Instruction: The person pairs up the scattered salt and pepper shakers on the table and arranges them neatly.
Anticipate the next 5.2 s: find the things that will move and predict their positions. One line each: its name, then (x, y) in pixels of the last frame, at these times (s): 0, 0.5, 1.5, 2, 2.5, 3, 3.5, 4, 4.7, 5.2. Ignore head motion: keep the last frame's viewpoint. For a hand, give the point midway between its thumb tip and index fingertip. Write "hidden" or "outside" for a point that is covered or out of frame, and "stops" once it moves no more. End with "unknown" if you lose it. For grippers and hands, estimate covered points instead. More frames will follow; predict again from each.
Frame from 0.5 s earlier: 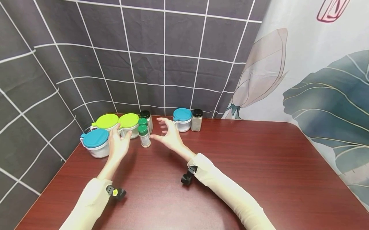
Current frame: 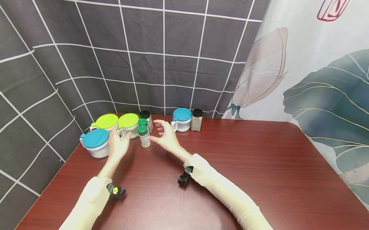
white seasoning pot with lime-green lid: (129, 125) (129, 125) (129, 127) (129, 128) (129, 130) (130, 132) (130, 135) stops
left hand: (123, 129) (124, 130) (126, 135) (127, 135) (126, 137) (124, 138) (122, 141) (120, 142) stops
right hand: (152, 130) (150, 131) (147, 133) (146, 133) (146, 133) (146, 134) stops

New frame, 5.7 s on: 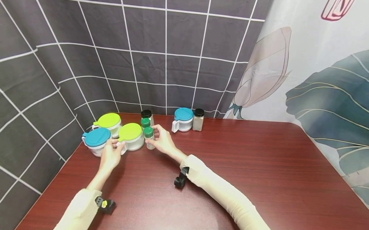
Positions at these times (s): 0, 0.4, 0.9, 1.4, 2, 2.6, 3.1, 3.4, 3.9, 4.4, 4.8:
white seasoning pot with lime-green lid: (131, 136) (132, 137) (133, 139) (134, 140) (138, 142) (145, 142) (152, 141) (155, 140) (162, 138) (169, 136) (174, 136)
shaker with green cap: (149, 138) (149, 139) (150, 139) (151, 140) (157, 141) (164, 140) (169, 140) (172, 139) (178, 137) (186, 135) (191, 135)
left hand: (121, 143) (120, 144) (120, 145) (121, 147) (125, 148) (132, 149) (139, 147) (142, 146) (150, 144) (158, 142) (163, 140)
right hand: (150, 136) (150, 136) (150, 137) (151, 137) (157, 138) (164, 137) (170, 137) (173, 137) (180, 134) (187, 133) (192, 132)

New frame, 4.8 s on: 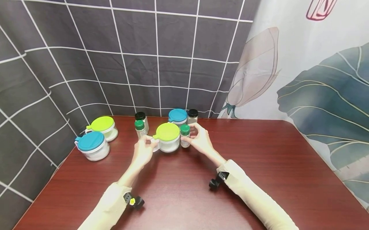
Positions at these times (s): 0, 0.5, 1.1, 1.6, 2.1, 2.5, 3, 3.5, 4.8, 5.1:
white seasoning pot with lime-green lid: (168, 137) (172, 137) (177, 136) (182, 134) (190, 134) (195, 134) (201, 131) (205, 130) (211, 126) (211, 125)
shaker with green cap: (185, 135) (190, 136) (196, 134) (201, 133) (206, 133) (211, 132) (217, 130) (220, 129) (225, 126) (226, 126)
left hand: (157, 142) (161, 142) (166, 140) (173, 138) (180, 138) (186, 137) (193, 134) (197, 133) (204, 129) (205, 128)
right hand: (186, 133) (192, 133) (197, 131) (202, 130) (208, 129) (212, 129) (219, 127) (222, 126) (228, 122) (228, 122)

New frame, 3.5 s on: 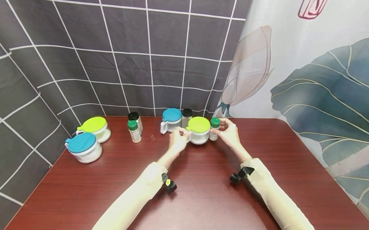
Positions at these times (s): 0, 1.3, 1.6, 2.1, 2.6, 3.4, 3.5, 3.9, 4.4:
white seasoning pot with lime-green lid: (199, 130) (205, 125) (205, 124) (206, 125) (207, 125) (207, 123) stops
shaker with green cap: (214, 128) (220, 125) (220, 125) (221, 126) (221, 125) (221, 124) stops
left hand: (191, 133) (199, 128) (199, 128) (200, 129) (200, 128) (201, 126) stops
right hand: (216, 125) (223, 122) (223, 121) (224, 122) (224, 122) stops

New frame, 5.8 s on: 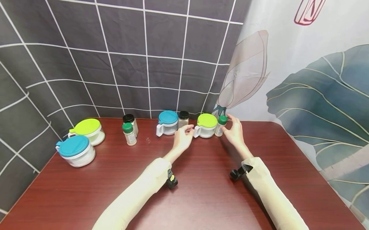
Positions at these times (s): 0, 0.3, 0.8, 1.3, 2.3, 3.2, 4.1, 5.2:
left hand: (196, 128) (193, 128) (188, 132) (176, 132) (158, 139) (132, 141) (118, 144) (100, 142)
right hand: (227, 121) (227, 120) (224, 122) (217, 126) (196, 130) (174, 128) (160, 129) (148, 126)

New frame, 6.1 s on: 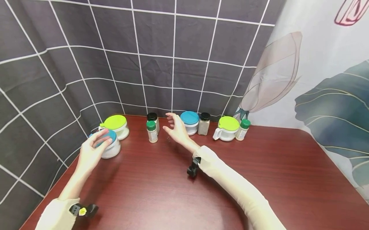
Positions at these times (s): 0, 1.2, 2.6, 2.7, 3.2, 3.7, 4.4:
left hand: (112, 134) (90, 136) (91, 139) (91, 139) (91, 140) (93, 141) (97, 143)
right hand: (167, 121) (164, 118) (159, 120) stops

